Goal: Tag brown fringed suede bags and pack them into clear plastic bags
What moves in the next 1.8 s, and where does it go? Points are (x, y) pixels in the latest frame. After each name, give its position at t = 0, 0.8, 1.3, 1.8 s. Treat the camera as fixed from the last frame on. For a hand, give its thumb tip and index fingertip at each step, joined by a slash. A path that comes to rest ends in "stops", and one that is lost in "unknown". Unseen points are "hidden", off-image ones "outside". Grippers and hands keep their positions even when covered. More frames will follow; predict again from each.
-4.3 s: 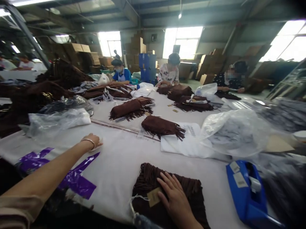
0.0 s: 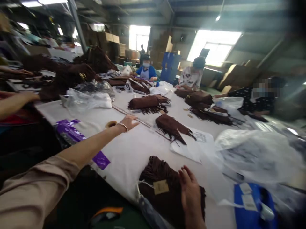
clear plastic packing bag with printed text: (213, 175) (217, 165) (220, 158) (201, 172)
left hand: (148, 128)/(147, 125) (182, 157)/(184, 153) (196, 153)/(189, 141) (169, 149)/(167, 152)

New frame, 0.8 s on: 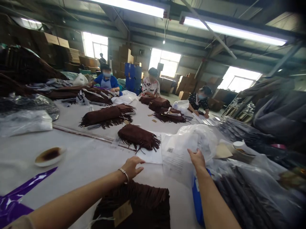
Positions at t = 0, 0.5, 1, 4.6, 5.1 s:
clear plastic packing bag with printed text: (167, 167) (167, 159) (152, 180) (154, 155) (165, 151)
left hand: (142, 168)/(145, 163) (147, 162)/(145, 150) (121, 168)/(123, 170) (120, 139)/(122, 140) (136, 160)/(137, 158)

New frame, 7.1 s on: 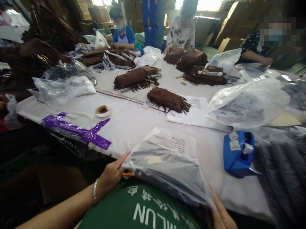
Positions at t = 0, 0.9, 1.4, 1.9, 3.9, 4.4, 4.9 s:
brown fringed suede bag: (165, 175) (179, 147) (180, 147) (178, 141) (175, 135) stops
clear plastic packing bag with printed text: (167, 164) (177, 151) (177, 152) (172, 146) (170, 133) (170, 133) (171, 138)
left hand: (127, 165)/(131, 153) (142, 155)/(150, 143) (155, 158)/(164, 151) (138, 155)/(151, 152) unknown
right hand: (211, 201)/(209, 190) (223, 184)/(220, 172) (158, 173)/(158, 157) (171, 153)/(165, 145) (233, 103)/(234, 105) (248, 102)/(247, 105) (230, 108)/(223, 118)

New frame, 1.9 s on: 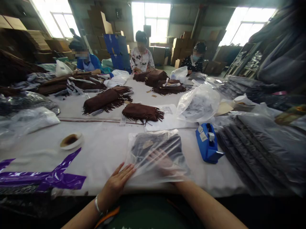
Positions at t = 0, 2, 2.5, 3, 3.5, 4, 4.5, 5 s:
clear plastic packing bag with printed text: (158, 156) (152, 144) (152, 144) (154, 149) (157, 156) stops
small translucent white sheet: hidden hidden hidden (189, 121) (140, 139) (115, 148) (124, 149) (147, 159)
right hand: (156, 164)/(148, 158) (192, 105)/(193, 107) (200, 103)/(200, 105) (187, 110)/(186, 118) (180, 124)/(179, 126) (195, 103)/(201, 101) (171, 131)/(170, 124) (160, 170)/(157, 161)

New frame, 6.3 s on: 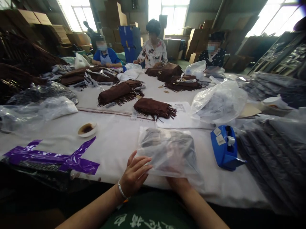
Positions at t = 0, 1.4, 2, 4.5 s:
small translucent white sheet: (173, 156) (164, 145) stops
left hand: (147, 171)/(154, 167) (134, 177)/(148, 171) (141, 164)/(141, 165) (163, 199)/(172, 198)
right hand: (155, 167)/(159, 151) (192, 185)/(184, 170) (184, 186)/(188, 169) (196, 189)/(191, 176)

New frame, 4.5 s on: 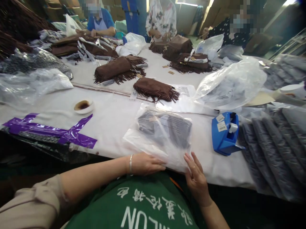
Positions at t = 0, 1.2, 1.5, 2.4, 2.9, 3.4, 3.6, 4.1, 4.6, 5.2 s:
strip of clear tape: hidden hidden hidden hidden hidden (239, 142) (240, 148) (182, 135) (173, 126) (144, 129)
left hand: (156, 174)/(164, 174) (126, 152)/(137, 141) (130, 134)/(133, 135) (157, 134)/(154, 134) (157, 133)/(154, 134) (157, 133)/(154, 133) (157, 133)/(154, 134) (156, 133)/(154, 133) (156, 133)/(153, 134) (137, 131)/(134, 132)
right hand: (188, 168)/(185, 157) (189, 162)/(185, 156) (191, 151)/(189, 151) (196, 146)/(195, 152) (248, 142)/(238, 140) (249, 142)/(249, 138) (241, 148)/(252, 146) (185, 141)/(185, 127) (172, 131)/(175, 114) (151, 125)/(153, 131)

